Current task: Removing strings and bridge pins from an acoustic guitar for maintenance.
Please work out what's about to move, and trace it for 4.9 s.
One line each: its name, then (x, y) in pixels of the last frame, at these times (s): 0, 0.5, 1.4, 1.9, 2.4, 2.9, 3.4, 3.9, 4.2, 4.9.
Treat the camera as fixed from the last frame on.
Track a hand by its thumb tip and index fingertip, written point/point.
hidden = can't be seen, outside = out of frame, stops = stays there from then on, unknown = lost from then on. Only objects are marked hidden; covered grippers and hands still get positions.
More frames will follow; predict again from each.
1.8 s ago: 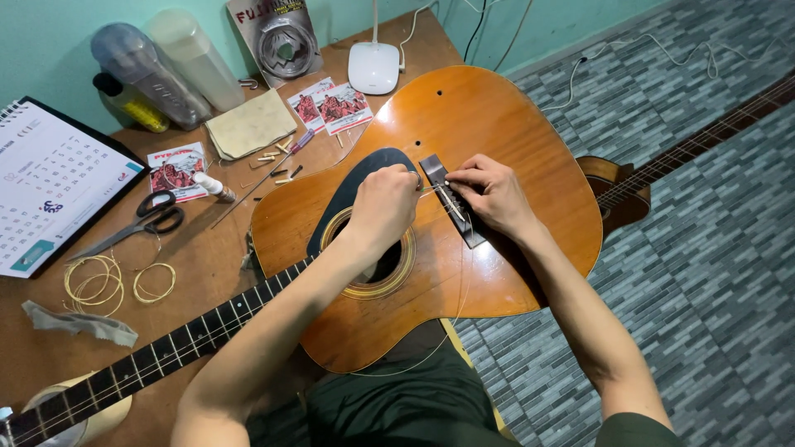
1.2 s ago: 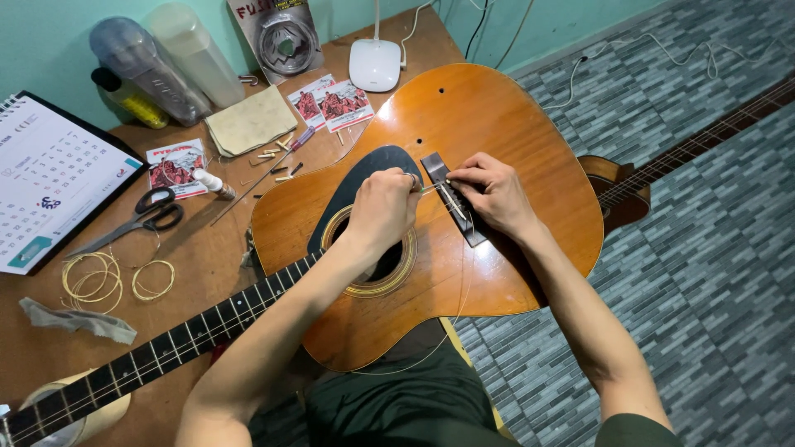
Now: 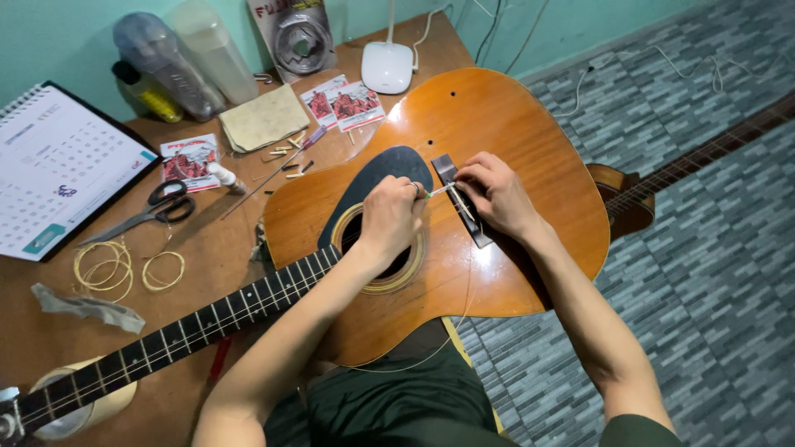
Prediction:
small green-handled screwdriver: (434, 192) (431, 192) (408, 181) (384, 171) (339, 111) (327, 124) stops
thin cream guitar saddle strip: (461, 205) (461, 205) (461, 205) (461, 205) (461, 205) (461, 205) (453, 206) (436, 164) (355, 176) (196, 199)
left hand: (422, 202)/(420, 203) (420, 199)/(420, 201) (411, 186)/(408, 186) (390, 171)/(389, 170) (356, 161)/(326, 140) (372, 166)/(374, 160) (448, 220)/(438, 202) (420, 175)/(417, 165) (281, 201)/(296, 211) (189, 219)/(190, 218)
right hand: (456, 184)/(455, 178) (394, 108)/(390, 95) (354, 135)/(356, 132) (291, 123)/(297, 121) (350, 106)/(360, 110) (368, 111)/(369, 98) (477, 190)/(466, 189) (458, 169)/(451, 158) (408, 162)/(403, 147) (347, 118)/(345, 114)

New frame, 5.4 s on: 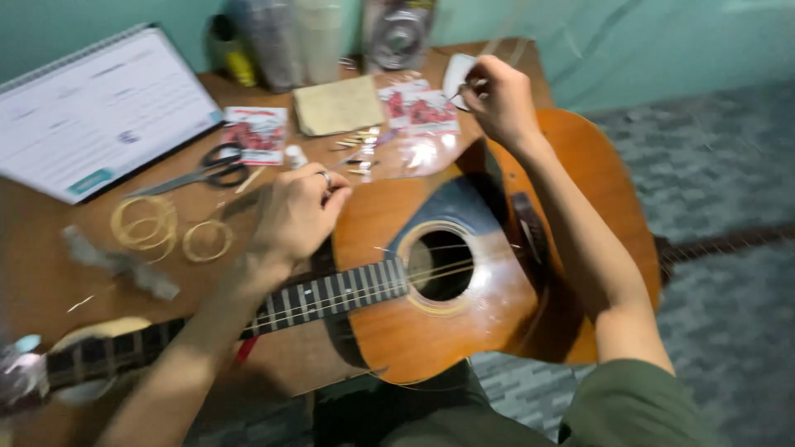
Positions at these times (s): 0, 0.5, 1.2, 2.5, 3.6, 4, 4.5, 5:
small green-handled screwdriver: (462, 91) (568, 285) (558, 280) hidden hidden hidden (416, 143) (416, 143)
loose bronze guitar string: (519, 353) (519, 353) (519, 353) (519, 353) (519, 353) (519, 353) (519, 353) (509, 391)
thin cream guitar saddle strip: (248, 181) (248, 181) (248, 181) (248, 181) (255, 168) (345, 128) (345, 139) (345, 148)
left hand: (348, 193)/(348, 186) (522, 228)/(519, 228) (518, 226)/(512, 234) (240, 179)/(241, 185) (247, 176)/(247, 173) (323, 143)/(320, 142) (345, 127)/(347, 132) (472, 420)/(475, 385)
right hand: (465, 94)/(467, 86) (572, 299)/(573, 294) (561, 300)/(561, 295) (426, 136)/(422, 136) (362, 136)/(354, 136) (370, 118)/(367, 116) (514, 160)/(508, 154) (555, 321)/(553, 289)

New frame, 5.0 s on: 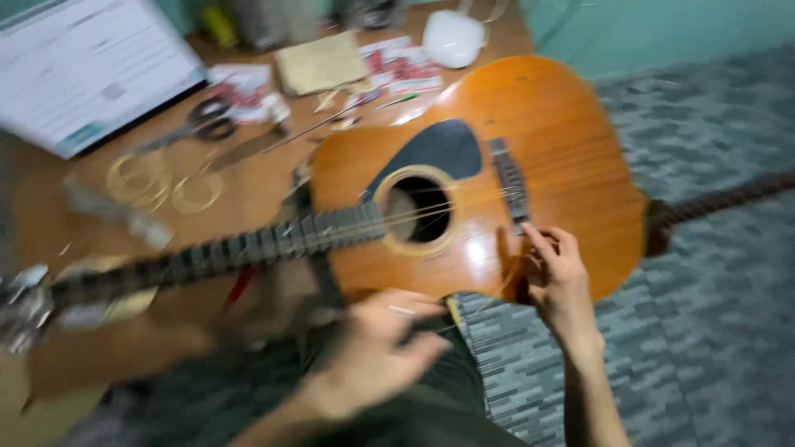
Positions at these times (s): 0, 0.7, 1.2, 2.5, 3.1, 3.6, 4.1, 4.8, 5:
loose bronze guitar string: (478, 310) (506, 355) outside outside (423, 434) outside outside (410, 431) (404, 427)
left hand: (439, 331)/(442, 299) (463, 407)/(467, 391) outside (353, 386)/(370, 397) outside (352, 428)/outside (393, 423)/(401, 431) (395, 378)/(395, 421) (388, 376)/(391, 408)
right hand: (533, 258)/(530, 225) (605, 221)/(596, 197) (634, 376)/(620, 338) outside outside (419, 421)/(416, 418) outside (426, 389)/(405, 395) (423, 390)/(409, 400)

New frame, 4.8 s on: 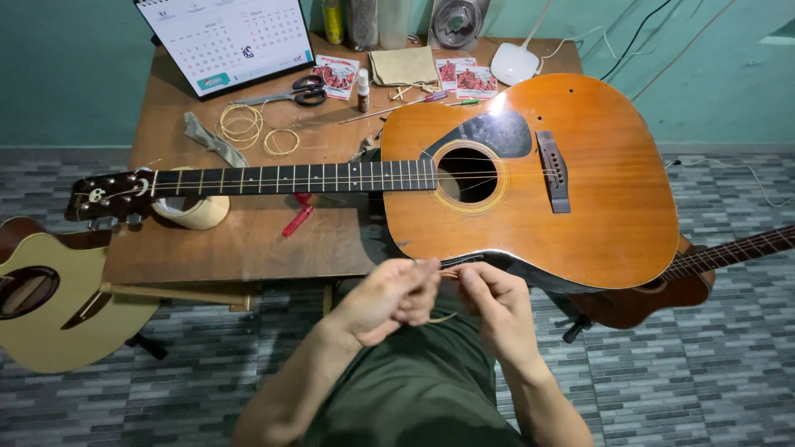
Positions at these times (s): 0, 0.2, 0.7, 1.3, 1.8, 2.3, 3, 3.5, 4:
loose bronze guitar string: (442, 297) (437, 295) (436, 303) (436, 292) (426, 297) (433, 306) (439, 308) (420, 272) (435, 271)
left hand: (435, 257)/(428, 294) (428, 259)/(426, 287) (427, 282)/(435, 299) (416, 281)/(424, 253) (415, 266)/(423, 288) (412, 271)/(421, 283) (437, 315)/(431, 320) (413, 258)/(405, 257) (407, 283)/(422, 275)
right hand: (460, 272)/(440, 278) (458, 273)/(443, 283) (454, 276)/(445, 288) (466, 281)/(461, 282) (453, 290)/(446, 279) (456, 296)/(451, 295) (452, 295)/(449, 298) (436, 278)/(428, 275) (442, 272)/(447, 263)

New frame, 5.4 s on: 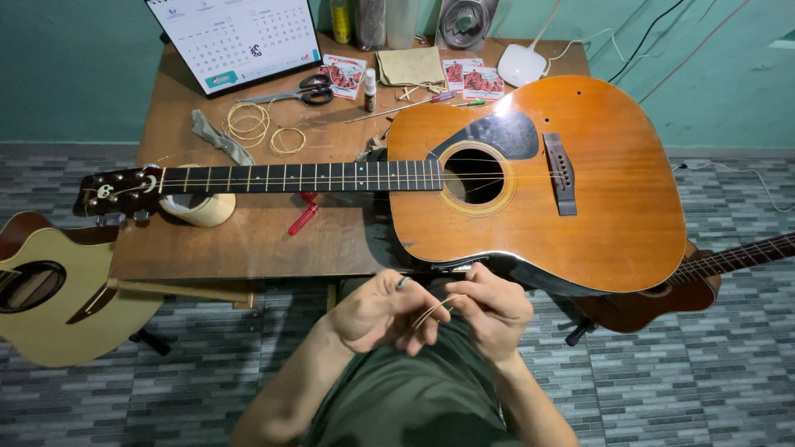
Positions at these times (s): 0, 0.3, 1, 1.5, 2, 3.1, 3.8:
loose bronze guitar string: (432, 312) (449, 298) (432, 278) (437, 285) (440, 302) (438, 321) (427, 323)
left hand: (419, 296)/(446, 316) (437, 317)/(440, 314) (403, 254)/(409, 262) (398, 264)/(413, 280) (427, 274)/(440, 294) (439, 296)/(436, 298) (440, 291)/(444, 291)
right hand: (449, 294)/(447, 289) (450, 297)/(446, 286) (467, 264)/(451, 263) (467, 269)/(452, 265) (457, 275)/(445, 272) (448, 296)/(445, 293) (456, 292)/(442, 291)

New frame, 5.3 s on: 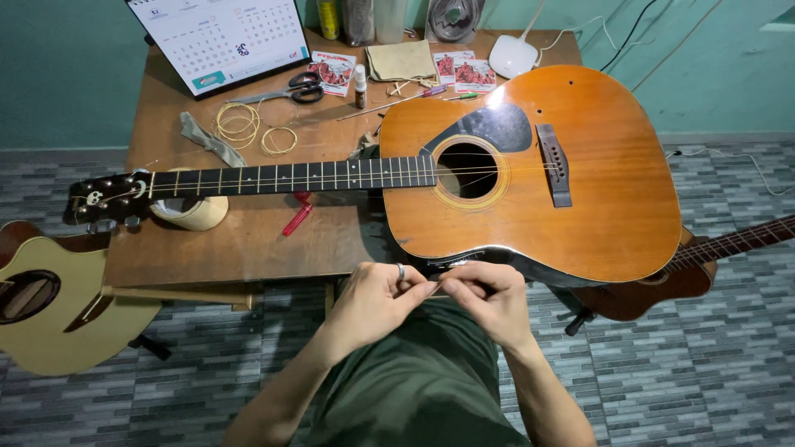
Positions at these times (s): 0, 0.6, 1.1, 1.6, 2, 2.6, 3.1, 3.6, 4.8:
loose bronze guitar string: (437, 288) (433, 305) (424, 283) (440, 302) (433, 299) (438, 289) (429, 290) (427, 300) (431, 283)
left hand: (429, 287)/(429, 295) (438, 293)/(438, 307) (431, 282)/(408, 290) (433, 300)/(428, 313) (424, 292)/(423, 298) (424, 288)/(430, 282) (432, 292)/(429, 284) (419, 304)/(430, 301) (426, 285)/(432, 272)
right hand: (443, 282)/(440, 281) (446, 288)/(446, 291) (443, 278)/(434, 278) (453, 274)/(444, 278) (445, 284)/(441, 288) (447, 288)/(446, 286) (443, 291)/(441, 294) (440, 297)/(432, 303) (437, 281)/(430, 282)

